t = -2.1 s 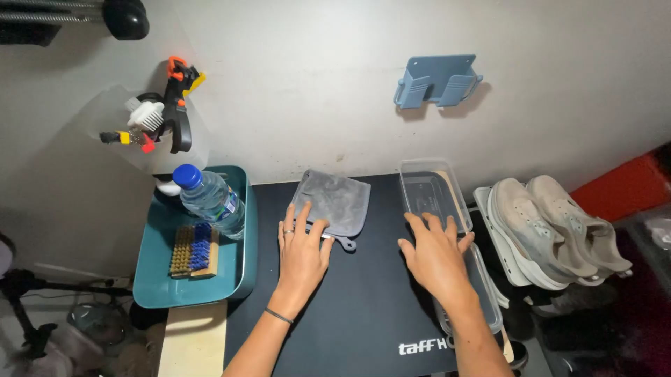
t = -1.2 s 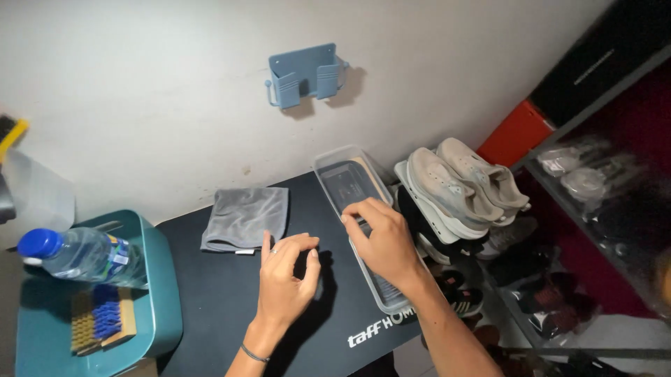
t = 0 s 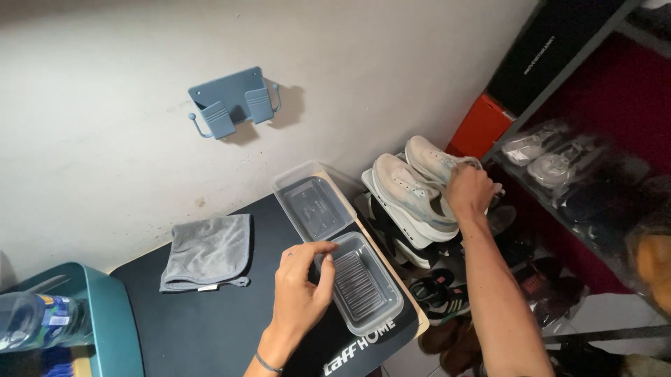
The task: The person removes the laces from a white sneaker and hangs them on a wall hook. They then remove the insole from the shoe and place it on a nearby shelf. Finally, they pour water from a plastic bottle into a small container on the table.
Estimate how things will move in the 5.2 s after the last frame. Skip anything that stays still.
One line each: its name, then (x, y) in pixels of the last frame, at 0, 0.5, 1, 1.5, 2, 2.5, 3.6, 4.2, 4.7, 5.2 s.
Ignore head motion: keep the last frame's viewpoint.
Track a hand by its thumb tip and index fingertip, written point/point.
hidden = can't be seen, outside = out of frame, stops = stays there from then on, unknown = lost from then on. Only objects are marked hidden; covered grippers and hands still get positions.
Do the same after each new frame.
white sneaker: (442, 165) (456, 150) (441, 161) (319, 223) (222, 340) outside outside outside outside outside
white shoelace: hidden hidden hidden hidden hidden hidden (181, 376) (205, 353) (206, 364) (192, 297)
left hand: (327, 258)/(336, 253) (327, 257)/(338, 249) (371, 237)/(378, 228) (288, 237)/(312, 208) (174, 341)/(228, 309) outside/(190, 376) (153, 343)/(162, 351) (145, 333)/(167, 336) (142, 336)/(165, 342) (135, 343)/(159, 332)
right hand: (459, 169)/(456, 178) (477, 156)/(471, 155) (462, 157)/(464, 149) (341, 273)/(342, 235) (257, 346)/(227, 320) (217, 350)/(194, 345) (175, 324)/(170, 310) outside/(203, 334) (214, 369)/(211, 355) (190, 294)/(185, 285)

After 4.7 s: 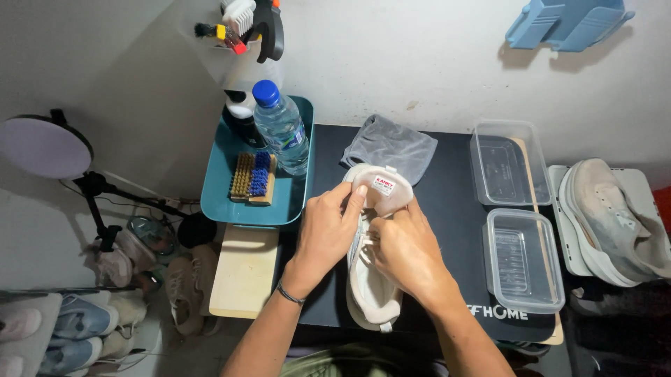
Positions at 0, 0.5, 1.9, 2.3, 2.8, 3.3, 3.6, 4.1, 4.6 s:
white shoelace: (366, 241) (430, 182) (443, 133) (468, 128) (438, 111) (426, 113) (434, 138) (408, 101) (393, 110)
white shoelace: hidden (412, 204) (438, 153) (435, 162) (455, 161) stops
left hand: (360, 189)/(361, 205) (357, 191)/(361, 194) (419, 156)/(430, 113) (403, 149)/(412, 155) (358, 111)/(377, 117) (349, 106)/(367, 102) (422, 149)/(419, 93) (372, 79)/(389, 79) (382, 92)/(399, 95)
right hand: (375, 248)/(374, 237) (441, 179)/(432, 169) (456, 113)/(434, 116) (535, 107)/(499, 97) (498, 115)/(479, 111) (482, 125)/(476, 113) (453, 123)/(457, 103) (448, 119)/(436, 137) (410, 129)/(405, 142)

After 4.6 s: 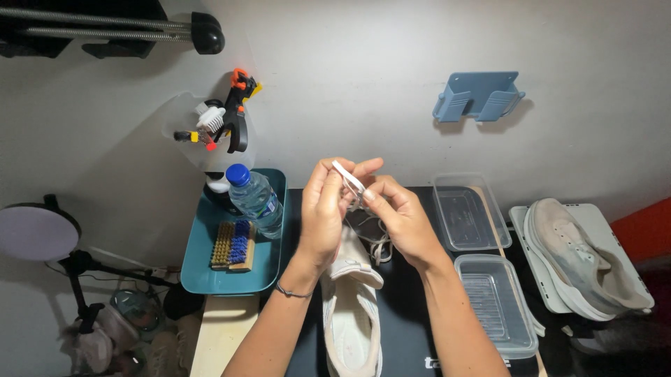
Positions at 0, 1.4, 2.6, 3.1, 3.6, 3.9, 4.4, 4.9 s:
white shoelace: (349, 179) (384, 166) (370, 159) (395, 165) (399, 171) (387, 175) (358, 165) (363, 161)
left hand: (336, 168)/(351, 169) (345, 182)/(326, 171) (302, 150)/(313, 160) (315, 173)/(324, 181) (332, 188)/(333, 182) (399, 204)/(403, 178) (322, 130)/(335, 150) (334, 127)/(345, 148)
right hand: (366, 194)/(364, 205) (426, 146)/(416, 128) (443, 158)/(440, 167) (485, 147)/(477, 161) (460, 146)/(455, 159) (404, 159)/(404, 166) (398, 195)/(396, 201) (408, 198)/(402, 206)

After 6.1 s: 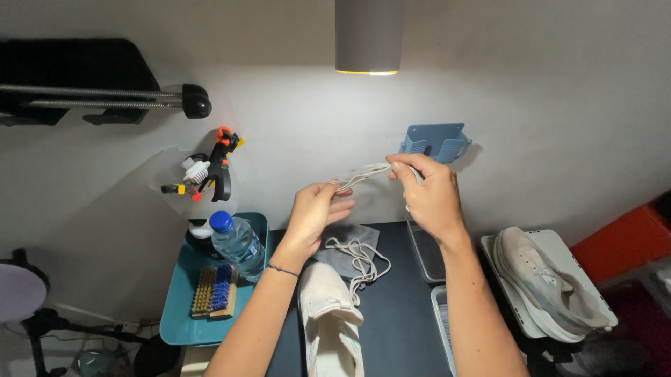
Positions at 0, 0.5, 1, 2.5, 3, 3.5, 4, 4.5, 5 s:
white shoelace: (369, 173) (398, 151) (411, 156) (392, 187) stops
white shoelace: (359, 259) (359, 259) (359, 259) (356, 254) (360, 246) (340, 230) (346, 214) (354, 236) (347, 206)
left hand: (336, 181)/(341, 187) (392, 155)/(398, 136) (393, 144)/(393, 141) (343, 242)/(346, 228) (344, 222)/(352, 224) (301, 197)/(313, 196) (299, 201)/(311, 198) (363, 223)/(359, 229) (304, 167)/(321, 181)
right hand: (399, 165)/(388, 160) (403, 143)/(400, 143) (409, 145)/(407, 139) (357, 273)/(371, 263) (380, 221)/(370, 209) (364, 232)/(358, 229) (387, 226)/(381, 230) (360, 222)/(355, 232) (373, 243)/(364, 253)

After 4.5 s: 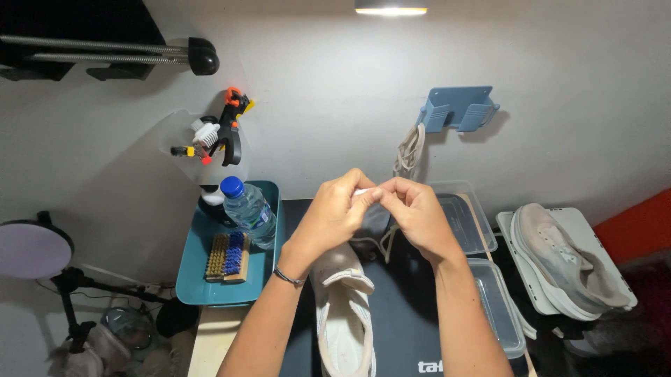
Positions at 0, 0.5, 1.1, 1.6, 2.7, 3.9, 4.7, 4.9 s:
white shoelace: (370, 199) (363, 169) (350, 167) (364, 218) (361, 205) (380, 209) (367, 168) (361, 184)
left hand: (379, 188)/(374, 195) (318, 127)/(336, 143) (300, 130)/(321, 142) (349, 195)/(352, 185) (344, 184)/(352, 171) (324, 201)/(323, 191) (333, 140)/(343, 165) (339, 124)/(352, 148)
right hand: (375, 188)/(370, 198) (387, 212)/(377, 222) (389, 225)/(386, 216) (379, 233)/(384, 219) (388, 239)/(382, 231) (413, 188)/(407, 180) (431, 201)/(435, 192) (397, 208)/(396, 200)

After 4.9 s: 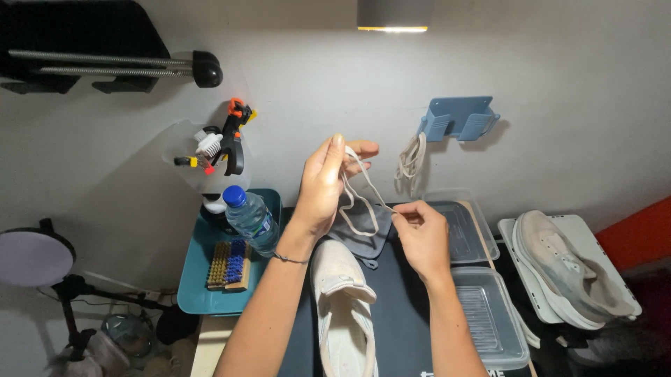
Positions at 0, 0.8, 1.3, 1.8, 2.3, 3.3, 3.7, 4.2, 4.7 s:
white sneaker: (344, 312) (344, 312) (344, 312) (344, 312) (344, 312) (344, 312) (344, 312) (338, 324) (340, 316)
white shoelace: (362, 194) (368, 206) (351, 193) (393, 159) (415, 124) (412, 151) (411, 159) stops
left hand: (339, 135)/(353, 158) (339, 143)/(352, 171) (319, 168)/(327, 182) (387, 156)/(398, 149) (406, 116)/(408, 108) (408, 152)/(409, 146) (381, 176)/(390, 166) (310, 273)/(308, 249) (316, 280)/(309, 254)
right hand: (397, 216)/(396, 208) (347, 234)/(347, 193) (384, 195)/(377, 206) (399, 154)/(392, 157) (430, 117)/(430, 117) (421, 155)/(421, 144) (407, 194)/(418, 177) (367, 260)/(361, 263) (363, 267)/(360, 253)

